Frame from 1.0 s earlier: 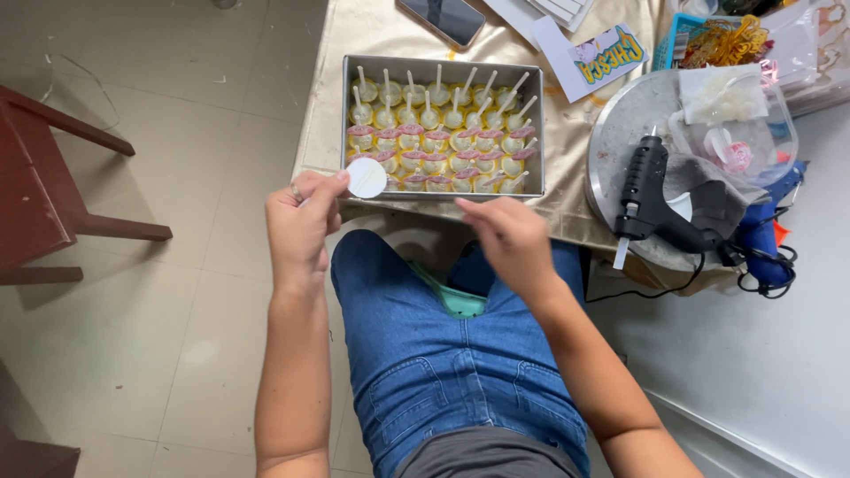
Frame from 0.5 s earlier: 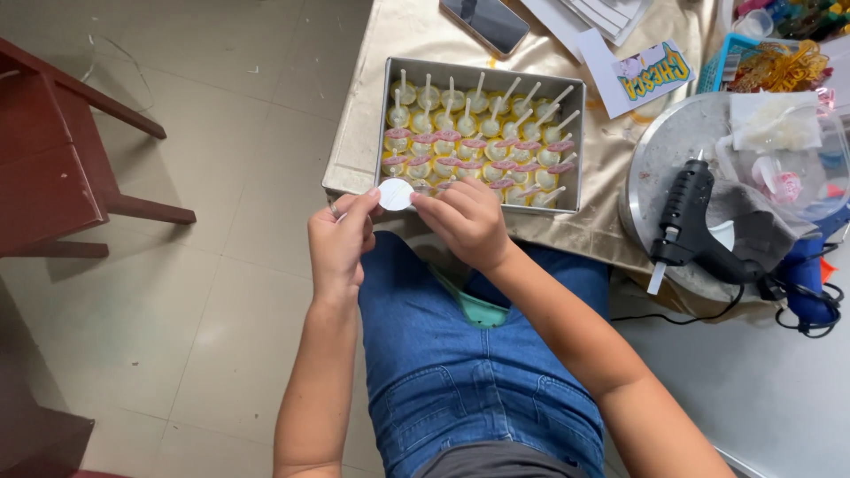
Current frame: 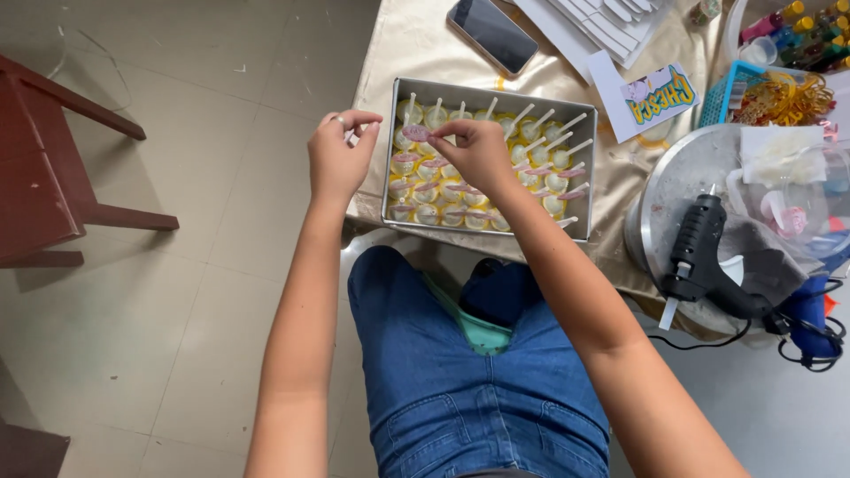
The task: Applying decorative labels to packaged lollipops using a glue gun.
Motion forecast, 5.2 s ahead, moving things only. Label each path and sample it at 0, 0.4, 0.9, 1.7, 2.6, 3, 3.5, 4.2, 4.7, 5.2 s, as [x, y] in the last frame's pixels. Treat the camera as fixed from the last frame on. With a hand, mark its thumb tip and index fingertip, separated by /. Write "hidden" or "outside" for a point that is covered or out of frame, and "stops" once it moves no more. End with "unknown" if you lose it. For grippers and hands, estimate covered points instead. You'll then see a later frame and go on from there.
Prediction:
round pink and white label: [416, 133] [415, 125] [416, 130] [414, 119] [417, 116] [418, 115] [419, 112] stops
left hand: [374, 125]/[376, 118] [397, 127]/[393, 122] [403, 132]/[398, 129] [403, 128]/[398, 127] [407, 122]/[400, 119] [406, 120]/[400, 118] [406, 122]/[402, 117] [407, 117]/[401, 115] [409, 120]/[409, 116] [411, 116]/[412, 110]
right hand: [431, 141]/[434, 136] [430, 133]/[432, 128] [442, 106]/[441, 100] [417, 109]/[417, 108] [418, 106]/[417, 106] [417, 107]/[418, 105] [417, 109]/[419, 104] [421, 109]/[427, 105] stops

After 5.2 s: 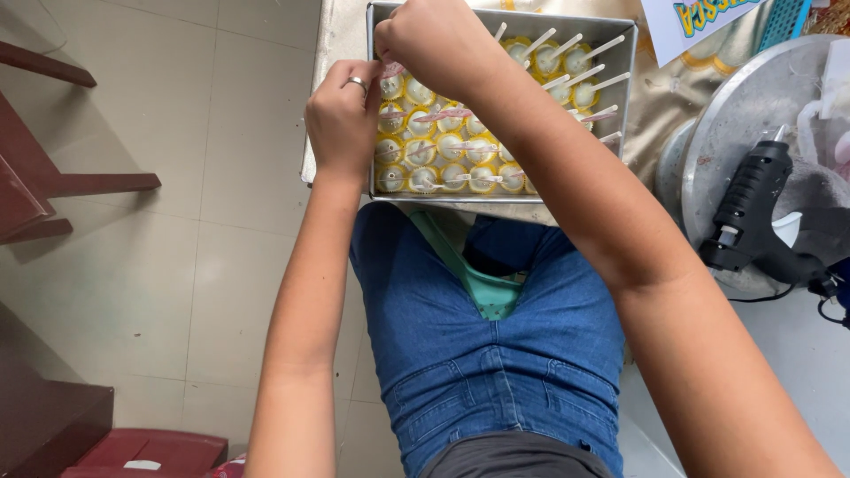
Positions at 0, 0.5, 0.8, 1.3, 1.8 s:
left hand: [376, 76]/[376, 68] [375, 75]/[373, 72] [376, 75]/[369, 75] [374, 70]/[368, 69] [301, 144]/[302, 132]
right hand: [394, 58]/[395, 52] [399, 54]/[396, 51] [399, 55]/[395, 48] [399, 54]/[395, 46] [441, 99]/[453, 101]

